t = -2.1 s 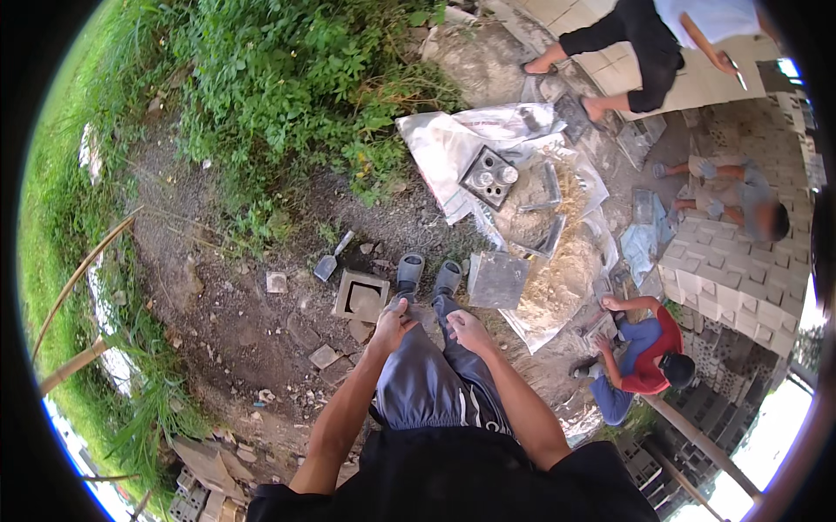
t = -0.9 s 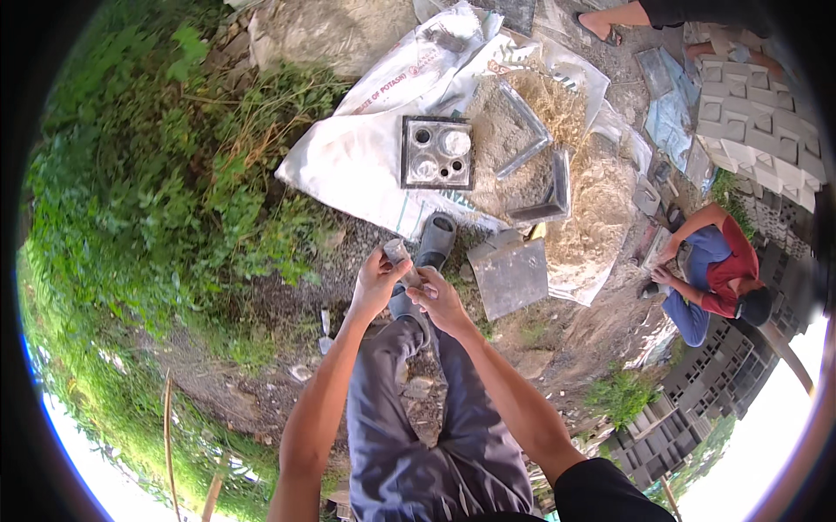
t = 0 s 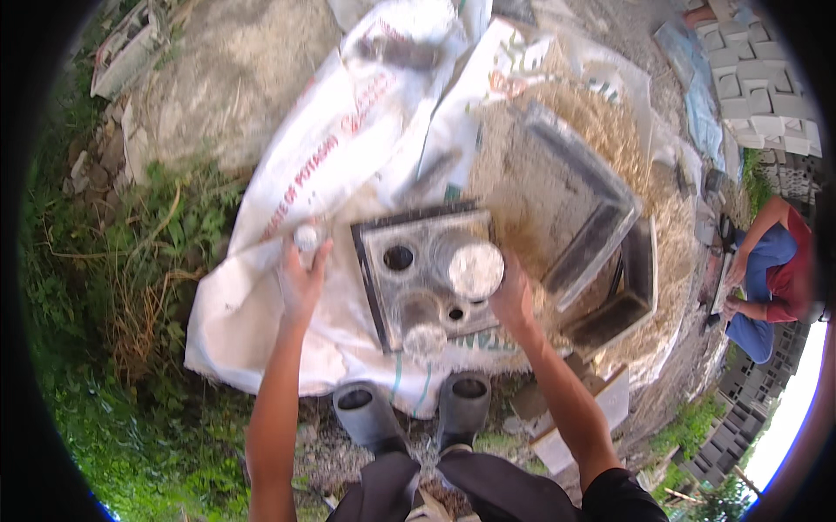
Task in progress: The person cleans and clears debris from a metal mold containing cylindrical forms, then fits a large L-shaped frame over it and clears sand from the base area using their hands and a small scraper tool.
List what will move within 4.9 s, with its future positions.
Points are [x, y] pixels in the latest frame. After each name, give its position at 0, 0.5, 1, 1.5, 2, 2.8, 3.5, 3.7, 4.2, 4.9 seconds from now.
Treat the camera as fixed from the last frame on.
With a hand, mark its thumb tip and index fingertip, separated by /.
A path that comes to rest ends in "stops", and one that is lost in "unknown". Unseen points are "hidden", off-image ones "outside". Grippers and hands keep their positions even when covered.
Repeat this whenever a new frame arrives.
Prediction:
square metal mold plate with round holes: [431, 277] [430, 274] [436, 279] [432, 288] [432, 277] [418, 288] [364, 262] [409, 271] [443, 296] [439, 278]
large wide metal cylinder: [470, 266] [470, 266] [470, 266] [469, 263] [469, 255] [480, 263] [401, 213] [465, 243] [488, 283] [476, 261]
medium-wide metal cylinder: [422, 330] [422, 330] [422, 330] [421, 325] [423, 321] [408, 360] [343, 336] [389, 345] [429, 353] [420, 332]
left hand: [328, 244]/[311, 226] [319, 258]/[288, 248] [392, 250]/[375, 233] [429, 341]/[408, 260] [437, 327]/[426, 292] [432, 347]/[414, 311] [383, 313]/[355, 283] [416, 331]/[396, 294] [442, 344]/[432, 310] [391, 328]/[395, 297]
right hand: [491, 268]/[495, 251] [485, 258]/[492, 239] [495, 217]/[488, 218] [455, 289]/[484, 221] [447, 274]/[471, 227] [449, 276]/[484, 217] [390, 241]/[422, 171] [430, 263]/[469, 193] [461, 290]/[496, 246] [414, 70]/[417, 43]

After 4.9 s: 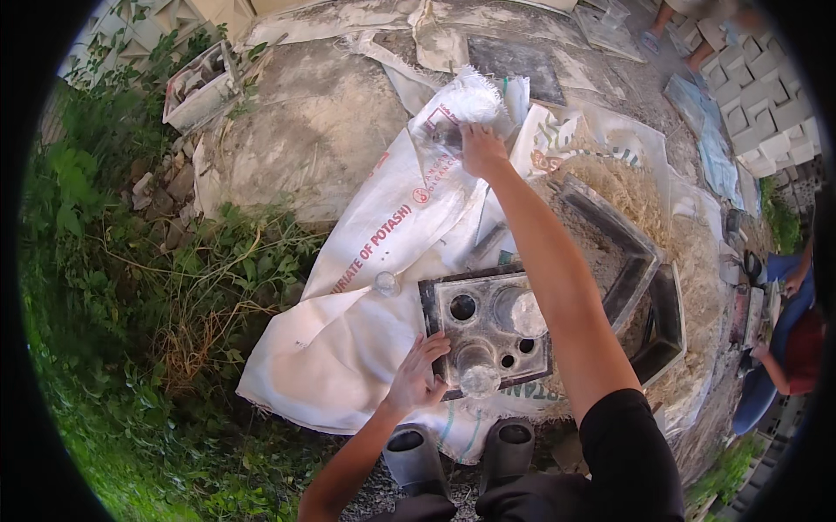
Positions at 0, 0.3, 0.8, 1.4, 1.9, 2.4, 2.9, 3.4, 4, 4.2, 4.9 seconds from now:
square metal mold plate with round holes: [490, 330] [490, 330] [490, 330] [490, 330] [490, 330] [491, 328] [488, 355] [443, 351] [443, 359] [449, 352] [516, 361]
large wide metal cylinder: [520, 312] [520, 312] [520, 312] [520, 312] [520, 312] [524, 312] [542, 341] [482, 342] [488, 345] [493, 341] [551, 350]
medium-wide metal cylinder: [478, 372] [478, 372] [478, 372] [478, 372] [478, 372] [474, 366] [484, 415] [428, 402] [418, 410] [434, 412] [504, 389]
medium-narrow dark metal cylinder: [457, 138] [441, 160] [422, 308] [404, 323] stops
left hand: [441, 377]/[448, 348] [434, 346]/[427, 323] [434, 303]/[410, 281] [391, 302]/[416, 312] [421, 341]/[421, 332] [488, 372]/[465, 338] [497, 409]/[478, 380] [445, 398]/[424, 372] [445, 405]/[419, 375] [446, 405]/[426, 376] [504, 401]/[497, 372]
right hand: [465, 151]/[467, 126] [446, 183]/[455, 148] [438, 318]/[430, 271] [557, 274]/[557, 270] [523, 314]/[535, 296] [500, 332]/[527, 280] [510, 354]/[537, 305] [458, 349]/[498, 293] [463, 355]/[510, 301] [466, 352]/[511, 296] [525, 358]/[556, 323]

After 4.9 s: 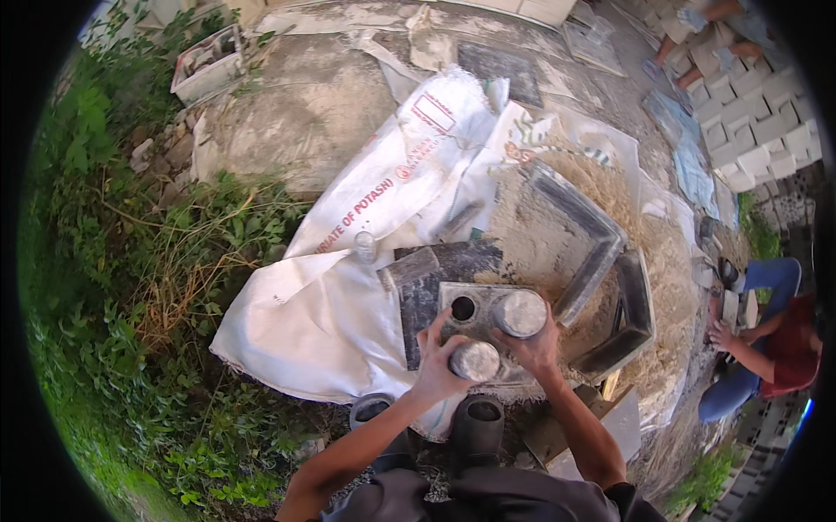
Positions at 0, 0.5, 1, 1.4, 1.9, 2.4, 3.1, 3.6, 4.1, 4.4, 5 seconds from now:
square metal mold plate with round holes: [487, 334] [472, 312] [482, 315] [468, 311] [477, 311] [487, 320] [485, 327] [481, 328] [469, 320] [467, 308] [475, 308]
large wide metal cylinder: [520, 313] [509, 297] hidden hidden hidden [527, 310] [521, 323] [515, 317] [509, 311] [497, 291] [509, 279]
medium-wide metal cylinder: [475, 360] [375, 346] [366, 336] stops
medium-narrow dark metal cylinder: [409, 269] [409, 269] [419, 256] [408, 254] [424, 271] [445, 284] [464, 297] [459, 305] [445, 303] [446, 273] [458, 275]
left hand: [476, 374]/[469, 342] [405, 340]/[373, 322] [433, 292]/[419, 261] [413, 273]/[398, 239] [410, 281]/[426, 252] [450, 299]/[463, 266] [440, 302]/[449, 276] [431, 295]/[444, 273] [438, 314]/[438, 280] [446, 287]/[433, 252] [460, 283]/[451, 260]
right hand: [496, 331]/[526, 299] [484, 318]/[524, 279] [463, 265]/[466, 251] [450, 268]/[444, 246] [465, 275]/[467, 255] [476, 278]/[477, 256] [469, 275]/[467, 270] [454, 283]/[455, 277] [492, 308]/[512, 271] [470, 306]/[488, 257] [488, 295]/[497, 241]

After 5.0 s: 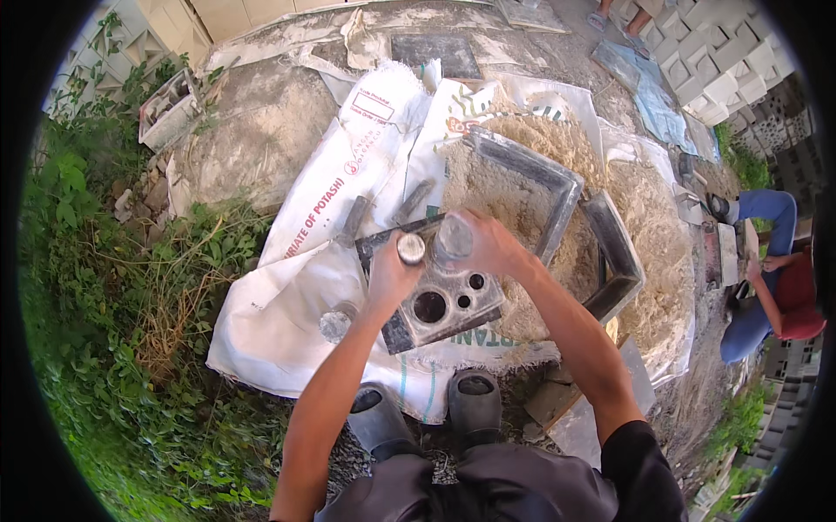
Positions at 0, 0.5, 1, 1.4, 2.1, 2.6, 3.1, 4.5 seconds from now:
square metal mold plate with round holes: [440, 282] [433, 281] [425, 281] [426, 281] [426, 281] [426, 281] [420, 277] [428, 269]
medium-narrow dark metal cylinder: [410, 249] [403, 258] [396, 251] [394, 252] [394, 252] [394, 252] [394, 252] [389, 235]
small gray metal cylinder: [354, 219] [354, 219] [354, 219] [354, 214] [371, 300] [422, 343] [498, 319] [460, 273]
left hand: [423, 260]/[409, 240] [418, 268]/[398, 249] [404, 267]/[389, 246] [358, 232]/[341, 220] [392, 316]/[379, 280] [437, 357]/[430, 343] [445, 327]/[447, 303] [445, 325]/[446, 301]
right hand: [452, 266]/[449, 212] [436, 270]/[462, 223] [432, 273]/[460, 231] [477, 279]/[478, 264] [382, 314]/[382, 268] [453, 315]/[451, 313] [491, 332]/[498, 311] [465, 303]/[465, 277]

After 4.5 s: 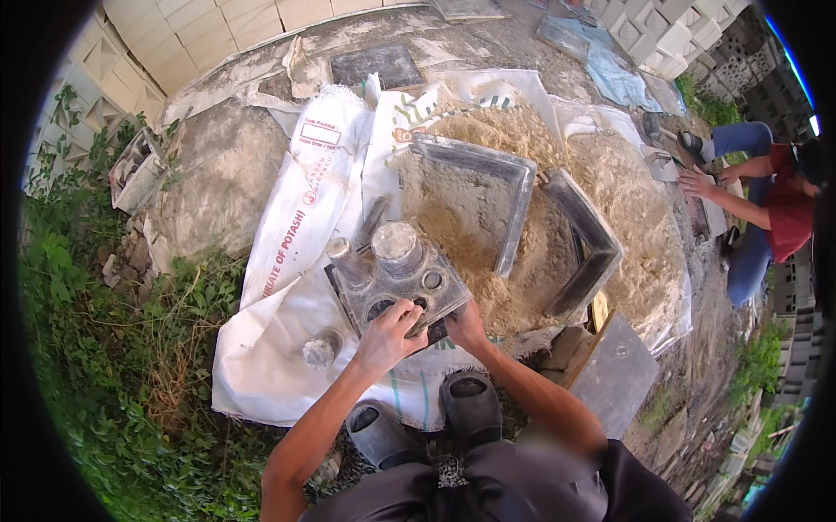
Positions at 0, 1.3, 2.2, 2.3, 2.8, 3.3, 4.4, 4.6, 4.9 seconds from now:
large wide metal cylinder: [396, 248] [408, 267] stops
medium-narrow dark metal cylinder: [346, 261] [354, 280] stops
small gray metal cylinder: [432, 281] [432, 296] [442, 303] stops
thin gray metal cylinder: [374, 218] [374, 218] [374, 218] [374, 218] [374, 218] [374, 218] [395, 247] [464, 290] [476, 363]
left hand: [424, 335]/[420, 312] [426, 347]/[425, 328] [429, 290]/[406, 241] [431, 289]/[410, 240] [376, 305]/[360, 251] [382, 298]/[362, 263] [385, 275]/[395, 247] [423, 339]/[424, 315] [424, 345]/[407, 328]
right hand: [444, 308]/[438, 283] [445, 307]/[458, 282] [436, 237]/[442, 231] [428, 230]/[436, 225] [425, 247]/[433, 239] [426, 234]/[432, 232] [400, 264]/[397, 222] [464, 279]/[453, 280] [468, 354]/[465, 361]

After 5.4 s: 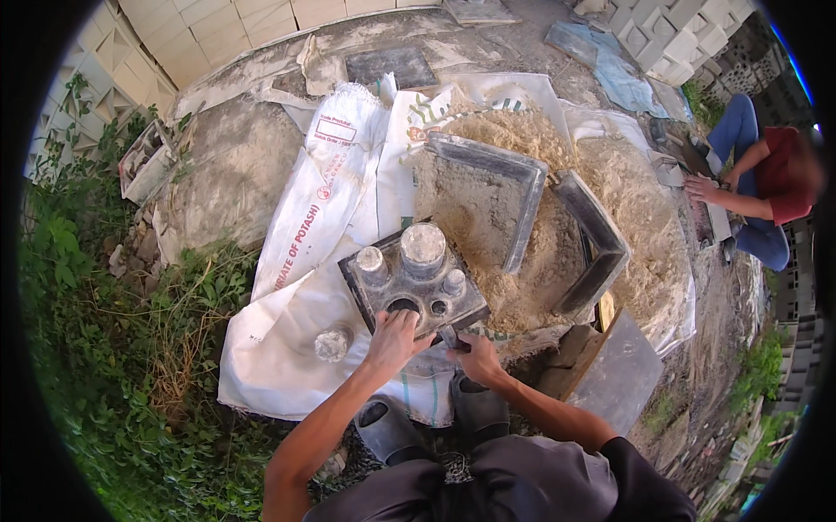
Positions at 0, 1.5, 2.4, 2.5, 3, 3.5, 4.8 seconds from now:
thin gray metal cylinder: [452, 339] [433, 299] [437, 290] [436, 294] [442, 306] [443, 301] [447, 308]
left hand: [432, 339]/[415, 321] [427, 328]/[409, 309] [431, 331]/[411, 311] [432, 333]/[412, 313] [436, 339]/[419, 321] [454, 309]/[440, 293] [361, 341]/[326, 323]
right hand: [447, 353]/[453, 342] [440, 316]/[437, 305] [433, 315]/[435, 301] [433, 318]/[438, 302] [472, 338]/[478, 326] [453, 294]/[457, 272] [418, 342]/[411, 326]

